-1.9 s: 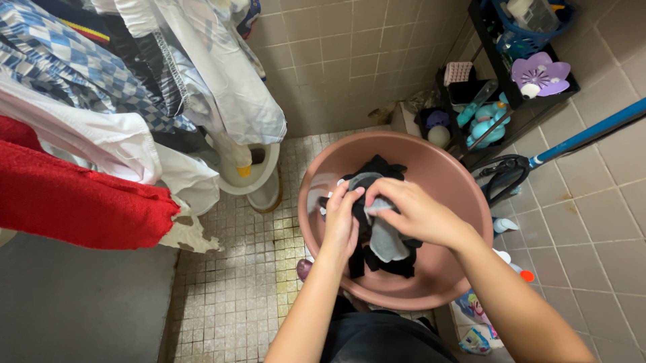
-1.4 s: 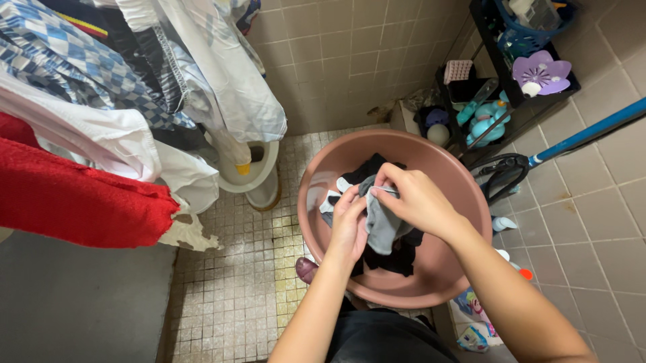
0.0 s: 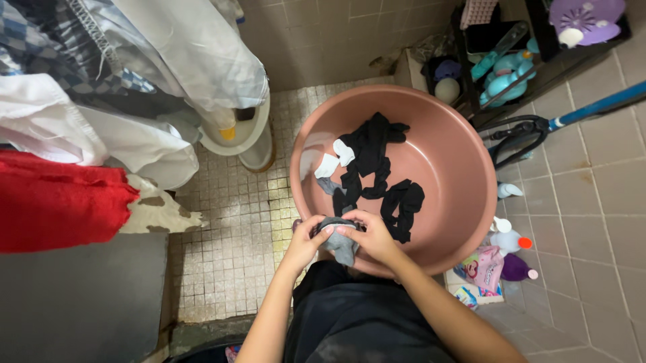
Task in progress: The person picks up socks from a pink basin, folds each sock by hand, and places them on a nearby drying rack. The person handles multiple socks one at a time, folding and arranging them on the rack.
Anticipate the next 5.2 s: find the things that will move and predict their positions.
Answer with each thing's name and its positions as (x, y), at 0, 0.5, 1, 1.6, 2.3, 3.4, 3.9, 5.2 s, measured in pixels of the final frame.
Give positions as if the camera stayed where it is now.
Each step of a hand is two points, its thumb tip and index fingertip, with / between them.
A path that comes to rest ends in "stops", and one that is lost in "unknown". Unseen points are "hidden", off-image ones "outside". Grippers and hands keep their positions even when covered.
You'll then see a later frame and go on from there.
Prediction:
bunch of grey and black socks: (340, 240) (318, 212) (320, 207) (320, 204) (321, 207) (323, 183) (350, 188) (359, 159)
pair of small white socks: (335, 159) (335, 159) (329, 147) (341, 174) (353, 165) (355, 160) (375, 163) (355, 90)
left hand: (332, 228)/(333, 225) (290, 208)/(297, 201) (297, 210)/(304, 209) (306, 207)/(312, 208) (302, 203)/(312, 211) (344, 180)/(337, 171) (356, 155)/(353, 157) (375, 99)/(373, 105)
right hand: (340, 229)/(339, 223) (353, 183)/(348, 179) (343, 159)/(331, 150) (345, 186)/(346, 179) (357, 168)/(363, 163) (352, 167)/(358, 160) (370, 151)/(374, 144) (379, 117)/(381, 87)

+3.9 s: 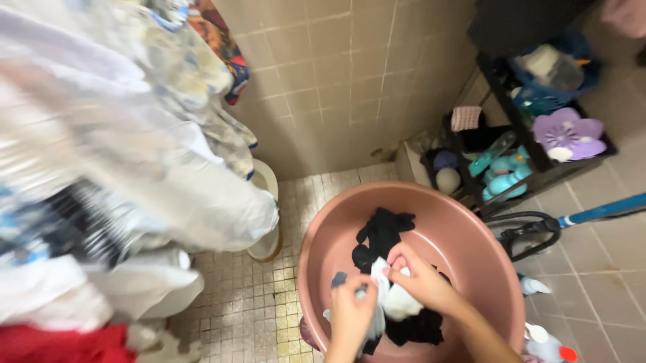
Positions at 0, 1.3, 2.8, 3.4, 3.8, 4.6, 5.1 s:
bunch of grey and black socks: (371, 318) (383, 321) (282, 262) (286, 259) (240, 250) (109, 300) (102, 254)
pair of small white socks: (394, 290) (372, 244) (311, 287) (323, 287) (287, 273) (161, 193) (122, 131)
left hand: (374, 283)/(371, 282) (392, 266)/(390, 266) (294, 256)/(291, 228) (292, 274)/(289, 236) (236, 249)/(229, 224) (44, 168)/(6, 120) (2, 84)/outside
right hand: (387, 275)/(389, 267) (397, 274)/(395, 247) (296, 260)/(306, 260) (311, 264)/(318, 259) (270, 240)/(284, 222) unknown

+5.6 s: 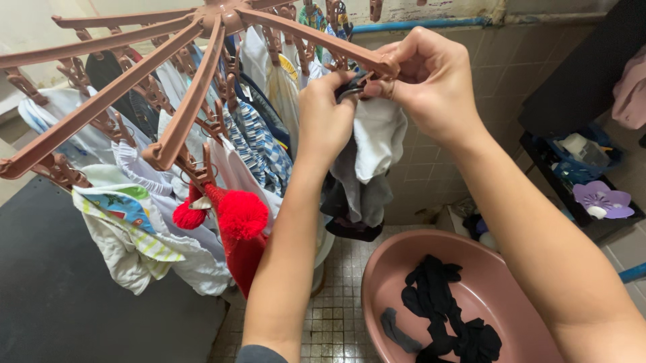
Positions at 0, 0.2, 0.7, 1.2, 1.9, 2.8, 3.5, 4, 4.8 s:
bunch of grey and black socks: (356, 192) (352, 192) (342, 197) (342, 196) (339, 198) (358, 192) (375, 180) (378, 183) (373, 176)
pair of small white socks: (378, 136) (372, 137) (364, 142) (363, 138) (364, 146) (383, 143) (402, 134) stops
pink-brown clip drying rack: (218, 22) (217, 21) (217, 26) (215, 22) (217, 18) (227, 12) (221, 5) stops
left hand: (353, 91)/(355, 71) (354, 96)/(349, 80) (346, 103)/(347, 83) (348, 105)/(354, 86) (347, 112)/(362, 89) (371, 105)/(380, 88) (391, 88)/(390, 63) (394, 48)/(402, 39) (394, 44)/(403, 45)
right hand: (372, 80)/(393, 70) (374, 81)/(394, 70) (371, 82)/(394, 70) (384, 75)/(406, 62) (386, 78)/(411, 67) (390, 74)/(408, 64) (410, 94)/(404, 78) (408, 86)/(411, 56) (427, 85)/(437, 82)

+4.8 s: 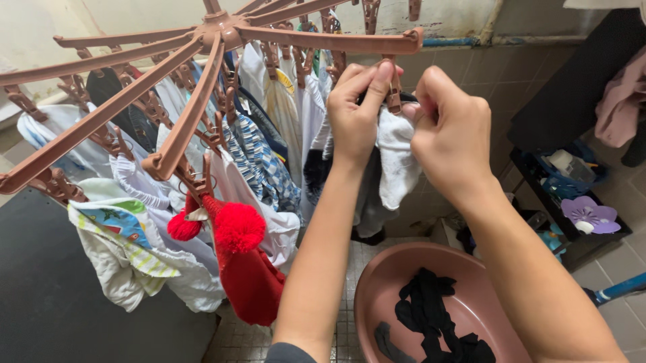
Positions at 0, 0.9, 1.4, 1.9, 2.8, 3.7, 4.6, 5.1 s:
bunch of grey and black socks: (369, 197) (355, 217) (196, 321) stops
pair of small white socks: (398, 156) (371, 182) (127, 263) (127, 263) (127, 263) (127, 263) hidden hidden
pink-brown clip drying rack: (219, 34) (215, 45) (196, 52) (203, 59) (218, 58) (217, 47) hidden hidden
left hand: (387, 70)/(397, 70) (360, 99)/(374, 93) (271, 145)/(278, 135) (171, 187)/(159, 152) (319, 203)/(324, 177) (364, 196)/(370, 180) (436, 327)/(437, 308) (408, 350)/(408, 339)
right hand: (421, 109)/(430, 106) (404, 105)/(409, 90) (311, 158)/(287, 122) (202, 197)/(168, 154) (352, 78)/(353, 67) (346, 127)/(339, 113) (492, 338)/(487, 325) outside

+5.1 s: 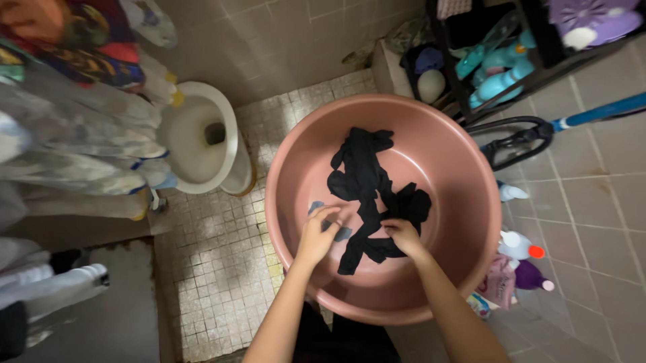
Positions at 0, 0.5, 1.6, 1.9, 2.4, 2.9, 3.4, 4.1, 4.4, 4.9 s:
black sock: (358, 173) (358, 173) (362, 200) (370, 230) (376, 224) (373, 236) (377, 233) (361, 252) (344, 235) (408, 195)
left hand: (337, 222)/(336, 209) (301, 226)/(302, 217) (371, 234)/(372, 231) (336, 229)/(339, 224) (368, 258)/(370, 250) (336, 230)/(338, 218) (365, 264)/(383, 252) (322, 282)/(364, 246) (303, 213)/(351, 203) (309, 217)/(308, 216)
right hand: (386, 229)/(379, 222) (369, 203)/(364, 193) (393, 216)/(390, 210) (387, 251)/(381, 237) (399, 205)/(399, 199) (389, 259)/(389, 237) (391, 214)/(385, 200) (355, 238)/(339, 206) (357, 227)/(349, 213) (554, 135)/(545, 139)

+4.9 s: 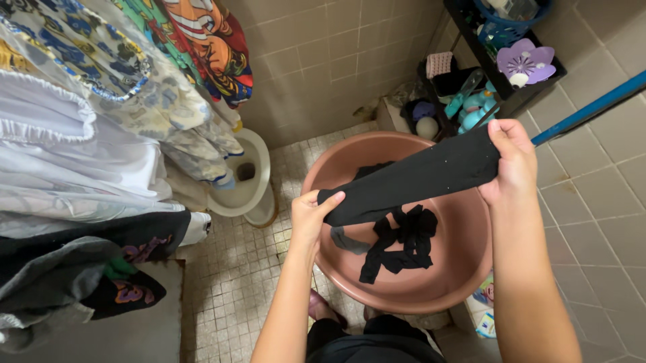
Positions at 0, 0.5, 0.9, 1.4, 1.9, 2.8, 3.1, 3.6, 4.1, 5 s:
black sock: (412, 179) (401, 187) (376, 200) (402, 194) (408, 201) (429, 187) (398, 192) (396, 200) (403, 197) (420, 210)
left hand: (343, 195)/(341, 197) (332, 191)/(334, 189) (334, 175)/(335, 172) (342, 184)/(344, 188) (351, 194)/(343, 187) (362, 185)/(361, 184) (351, 174)/(350, 171) (346, 189)/(343, 186) (394, 197)/(392, 188) (410, 252)/(412, 238)
right hand: (496, 124)/(492, 127) (473, 150)/(468, 146) (432, 214)/(432, 196) (491, 166)/(481, 166) (467, 161)/(457, 164) (482, 137)/(476, 141) (436, 198)/(437, 170) (475, 158)/(468, 155) (403, 204)/(401, 174) (449, 139)/(453, 134)

